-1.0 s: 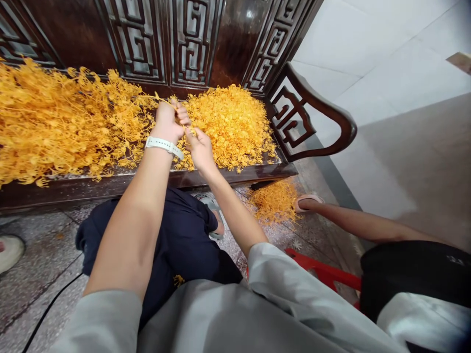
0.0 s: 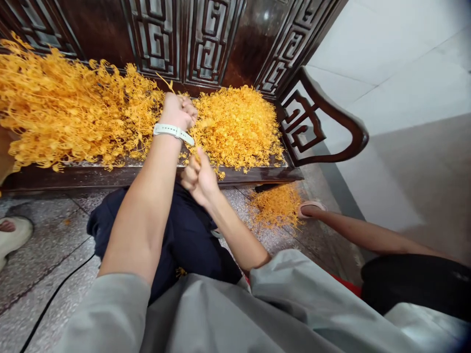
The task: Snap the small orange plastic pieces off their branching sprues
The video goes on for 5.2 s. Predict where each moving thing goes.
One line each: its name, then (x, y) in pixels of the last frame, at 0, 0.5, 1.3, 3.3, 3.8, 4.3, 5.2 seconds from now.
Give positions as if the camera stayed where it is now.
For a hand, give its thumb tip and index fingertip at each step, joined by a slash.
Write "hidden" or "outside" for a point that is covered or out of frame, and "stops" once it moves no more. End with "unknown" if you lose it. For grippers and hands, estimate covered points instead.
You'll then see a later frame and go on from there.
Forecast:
orange branching plastic sprue: (184, 113) (137, 83) (147, 95) (186, 103) (203, 104) (181, 100) (178, 109)
left hand: (168, 94)/(167, 94) (135, 62)/(126, 68) (128, 75)/(126, 77) (191, 90)/(190, 98) (207, 95)/(202, 99) (185, 94)/(180, 97) (180, 98)/(175, 103)
right hand: (192, 157)/(194, 182) (210, 95)/(209, 98) (155, 181)/(170, 210) (152, 261)/(154, 255) (217, 138)/(216, 143) (164, 188)/(174, 200) (197, 245)/(210, 223)

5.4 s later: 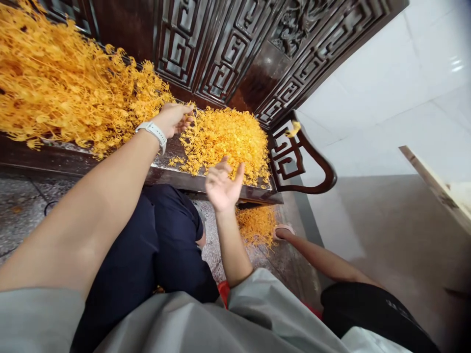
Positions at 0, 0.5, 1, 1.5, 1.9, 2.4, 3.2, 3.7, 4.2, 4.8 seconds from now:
orange branching plastic sprue: (190, 116) (215, 179) (326, 252) hidden hidden hidden hidden hidden hidden hidden
orange branching plastic sprue: hidden hidden hidden (183, 104) (183, 104) (176, 104) (196, 67) (262, 79) (259, 163) (225, 138)
left hand: (196, 109)/(191, 109) (243, 163)/(233, 162) (236, 135)/(230, 138) (167, 125)/(165, 119) (165, 87)/(163, 86) (141, 120)/(138, 119) (151, 126)/(144, 108) (175, 109)/(165, 90) (269, 162)/(249, 159) (245, 132)/(237, 133)
right hand: (245, 167)/(232, 168) (226, 176)/(215, 180) (280, 232)/(275, 237) (243, 211)/(240, 211) (217, 184)/(214, 186) (186, 115)/(184, 108) (210, 37)/(207, 52) (314, 59)/(290, 69) (279, 165)/(279, 159) (278, 203)/(271, 211)

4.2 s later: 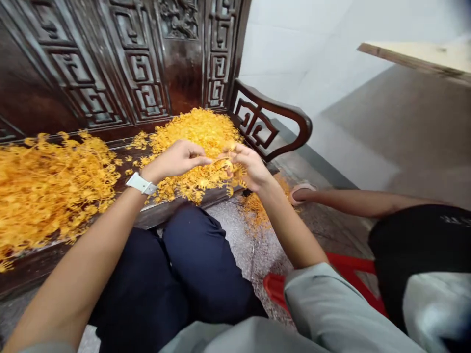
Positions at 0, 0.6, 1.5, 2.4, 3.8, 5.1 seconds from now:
orange branching plastic sprue: (219, 163) (181, 156) (212, 154) (215, 162) (189, 154) (176, 150)
left hand: (214, 165)/(197, 172) (185, 146)/(180, 149) (208, 155)/(207, 157) (205, 161)/(203, 164) (180, 149)/(182, 154) (168, 150)/(175, 152)
right hand: (228, 161)/(226, 154) (250, 197)/(249, 208) (222, 144)/(222, 139) (231, 147)/(231, 149) (227, 215)/(235, 228) (228, 231)/(226, 219)

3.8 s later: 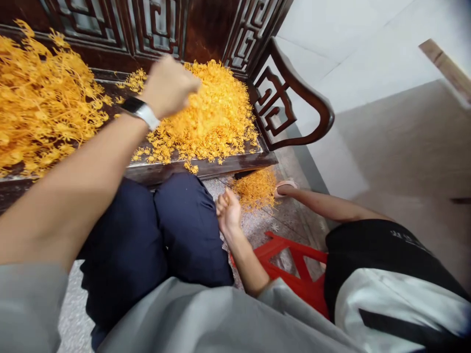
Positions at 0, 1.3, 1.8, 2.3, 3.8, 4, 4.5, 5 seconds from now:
orange branching plastic sprue: (195, 113) (178, 104) (196, 102) (164, 77) hidden (185, 65) outside outside
left hand: (190, 100)/(190, 109) (174, 98)/(180, 104) (190, 90)/(189, 103) (162, 87)/(155, 101) unknown
right hand: (224, 190)/(227, 203) (275, 206)/(254, 191) (204, 92)/(201, 102) (208, 130)/(195, 136) (204, 209)/(206, 209) (208, 196)/(206, 196) (185, 157)/(181, 154) (199, 154)/(196, 151)

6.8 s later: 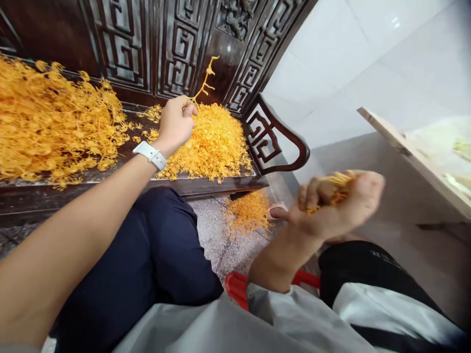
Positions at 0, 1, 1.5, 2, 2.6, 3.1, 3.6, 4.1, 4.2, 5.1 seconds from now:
orange branching plastic sprue: (200, 93) (215, 95) (225, 107) (196, 102) (212, 112) (218, 121) (162, 99) (165, 113) (169, 115) (127, 96)
left hand: (191, 111)/(189, 113) (213, 106)/(206, 115) (212, 122)/(202, 132) (205, 121)/(199, 122) (210, 122)/(206, 131) (219, 134)/(221, 132) (181, 108)/(175, 108) (173, 95)/(171, 101) (180, 94)/(173, 104) (117, 57)/(110, 82)

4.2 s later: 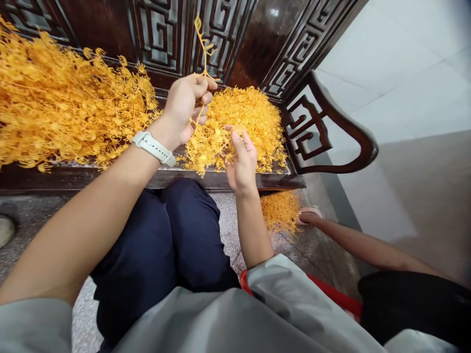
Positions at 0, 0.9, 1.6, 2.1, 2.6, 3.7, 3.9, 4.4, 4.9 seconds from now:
orange branching plastic sprue: (205, 98) (160, 77) (206, 108) (192, 116) (163, 73) (213, 64) (230, 75) (223, 105) (183, 33)
left hand: (220, 70)/(210, 84) (153, 28)/(145, 60) (203, 71)/(198, 70) (185, 86)/(176, 82) (141, 61)/(139, 56) (217, 53)/(210, 48) (225, 64)/(225, 63) (230, 65)/(223, 72) (162, 20)/(160, 20)

